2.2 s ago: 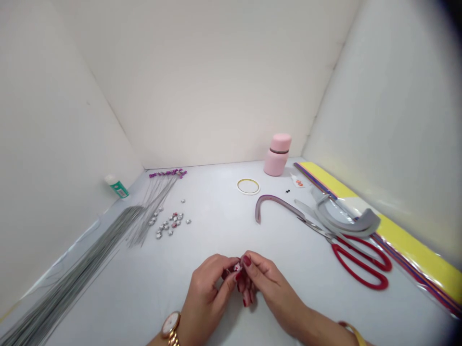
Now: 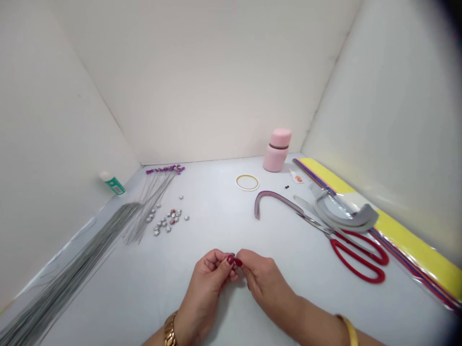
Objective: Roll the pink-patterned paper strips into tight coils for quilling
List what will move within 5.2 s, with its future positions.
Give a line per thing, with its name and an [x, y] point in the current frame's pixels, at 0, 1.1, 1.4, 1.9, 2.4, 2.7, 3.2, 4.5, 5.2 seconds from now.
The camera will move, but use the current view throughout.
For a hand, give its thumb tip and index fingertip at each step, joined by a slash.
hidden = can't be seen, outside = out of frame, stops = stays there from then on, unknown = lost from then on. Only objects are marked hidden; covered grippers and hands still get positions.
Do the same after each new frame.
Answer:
small folded pink paper piece: [235, 263] [235, 258] [234, 255] [182, 215] stops
bundle of pink-patterned paper strips: [279, 197] [279, 197] [279, 197] [279, 197] [279, 197] [279, 197] [282, 198] [243, 240] [248, 244]
left hand: [235, 257]/[232, 267] [233, 256]/[239, 255] [236, 259]/[238, 253] [200, 241]/[193, 226] [233, 274]/[244, 263] [235, 270]/[244, 257] [239, 273]/[248, 277] [235, 267]/[239, 281] [241, 268]/[239, 280]
right hand: [240, 262]/[241, 280] [239, 261]/[238, 269] [238, 262]/[238, 267] [238, 264]/[238, 269] [236, 266]/[239, 273] [241, 263]/[238, 270] [296, 211]/[292, 204] [241, 258]/[232, 253] [240, 264]/[234, 256]

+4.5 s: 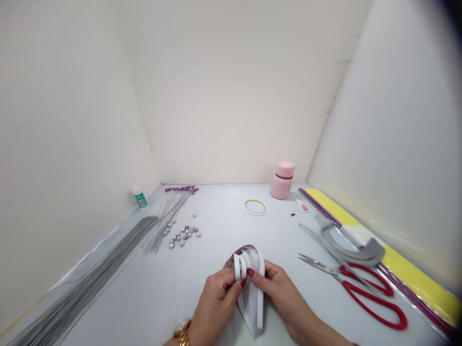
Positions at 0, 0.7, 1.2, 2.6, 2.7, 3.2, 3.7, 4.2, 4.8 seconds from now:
bundle of pink-patterned paper strips: [251, 256] [256, 260] [288, 234] [290, 251] stops
single pink-patterned paper strip: hidden hidden [221, 248] [242, 262] [245, 265] [242, 272] [247, 269] [245, 270] [246, 275]
left hand: [244, 281]/[247, 296] [249, 283]/[247, 296] [209, 246]/[209, 255] [235, 267]/[236, 261] [236, 274]/[240, 263] [228, 266]/[235, 257] [235, 280]/[245, 269] [234, 277]/[244, 280] [238, 276]/[244, 279]
right hand: [249, 270]/[241, 267] [248, 276]/[243, 271] [295, 229]/[299, 242] [261, 265]/[254, 269] [260, 265]/[256, 274] [258, 264]/[259, 280] [254, 278]/[249, 263] [262, 269]/[253, 267] [249, 271]/[251, 277]

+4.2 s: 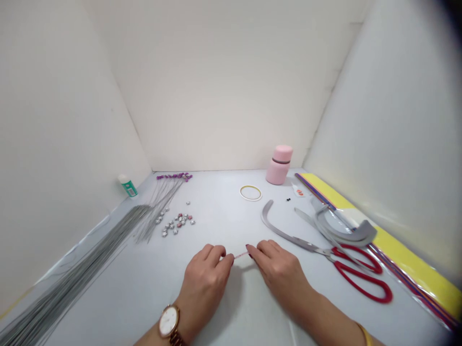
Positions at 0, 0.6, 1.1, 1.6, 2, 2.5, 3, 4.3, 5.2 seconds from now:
single pink-patterned paper strip: [240, 256] [241, 261] [242, 269] [245, 278] [232, 263] [231, 258] [234, 267] [240, 278] [237, 269]
left hand: [229, 264]/[238, 266] [232, 263]/[239, 265] [244, 270]/[248, 276] [249, 268]/[247, 279] [230, 248]/[230, 257] [222, 245]/[224, 247] [231, 252]/[232, 255] [236, 261]/[240, 266] [227, 251]/[230, 256]
right hand: [257, 254]/[248, 252] [244, 257]/[246, 262] [241, 262]/[248, 266] [241, 260]/[247, 266] [242, 270]/[233, 263] [254, 246]/[243, 251] [238, 264]/[240, 282] [243, 263]/[246, 267] [248, 258]/[246, 274]

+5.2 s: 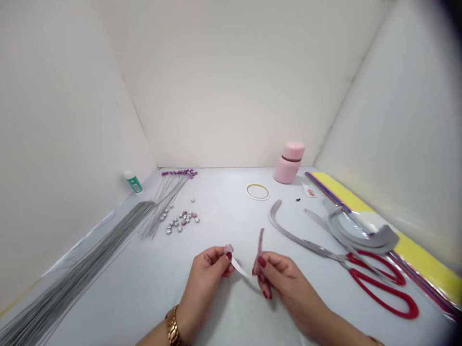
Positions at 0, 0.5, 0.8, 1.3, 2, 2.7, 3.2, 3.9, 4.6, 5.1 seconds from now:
single pink-patterned paper strip: [244, 273] [239, 270] [248, 271] [253, 285] [262, 265] [260, 254] [258, 256] [257, 252] [260, 248] [254, 252]
left hand: [234, 253]/[236, 258] [238, 259]/[241, 264] [248, 271]/[251, 278] [251, 277]/[255, 289] [252, 286]/[259, 299] [249, 283]/[252, 308] [246, 279]/[252, 289] [248, 278]/[256, 286] [250, 285]/[260, 298] [247, 286]/[257, 288]
right hand: [256, 262]/[253, 280] [243, 281]/[247, 304] [247, 269]/[255, 282] [248, 273]/[250, 274] [269, 243]/[271, 254] [256, 255]/[254, 267] [250, 264]/[255, 279] [252, 259]/[259, 276] [254, 259]/[259, 278] [252, 260]/[257, 281]

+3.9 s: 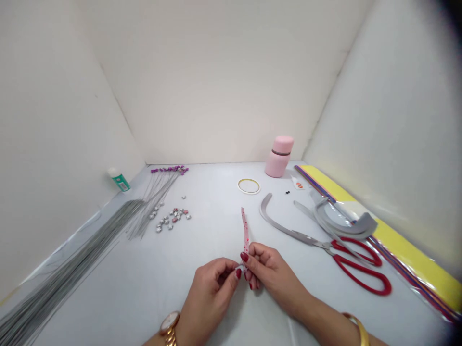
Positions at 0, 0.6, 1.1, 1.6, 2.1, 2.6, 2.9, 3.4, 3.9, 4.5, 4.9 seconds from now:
left hand: [238, 271]/[246, 277] [240, 277]/[249, 289] [237, 278]/[247, 279] [245, 268]/[245, 277] [241, 277]/[247, 276] [240, 272]/[248, 276] [240, 275]/[245, 283] [236, 272]/[240, 278] [241, 276]/[244, 279] [237, 273]/[242, 281] [236, 277]/[246, 287]
right hand: [242, 252]/[248, 268] [243, 251]/[249, 270] [241, 253]/[247, 273] [243, 257]/[250, 276] [241, 253]/[247, 273] [242, 256]/[251, 276] [244, 257]/[252, 279] [243, 253]/[247, 270] [244, 254]/[250, 272] [242, 253]/[245, 273] [242, 251]/[245, 273]

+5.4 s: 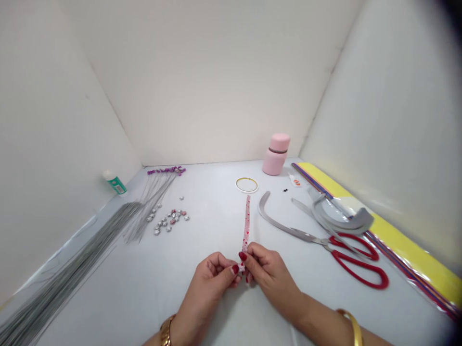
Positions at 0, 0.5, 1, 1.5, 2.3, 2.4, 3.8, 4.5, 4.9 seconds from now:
single pink-patterned paper strip: [245, 240] [244, 244] [243, 244] [240, 242] [230, 242] [225, 248] [236, 262] [236, 267] [237, 267]
right hand: [242, 253]/[246, 270] [238, 258]/[243, 275] [243, 251]/[244, 272] [241, 254]/[244, 270] [239, 257]/[242, 269] [241, 255]/[243, 266] [242, 254]/[242, 268] [241, 266]/[243, 276] [240, 268]/[242, 278]

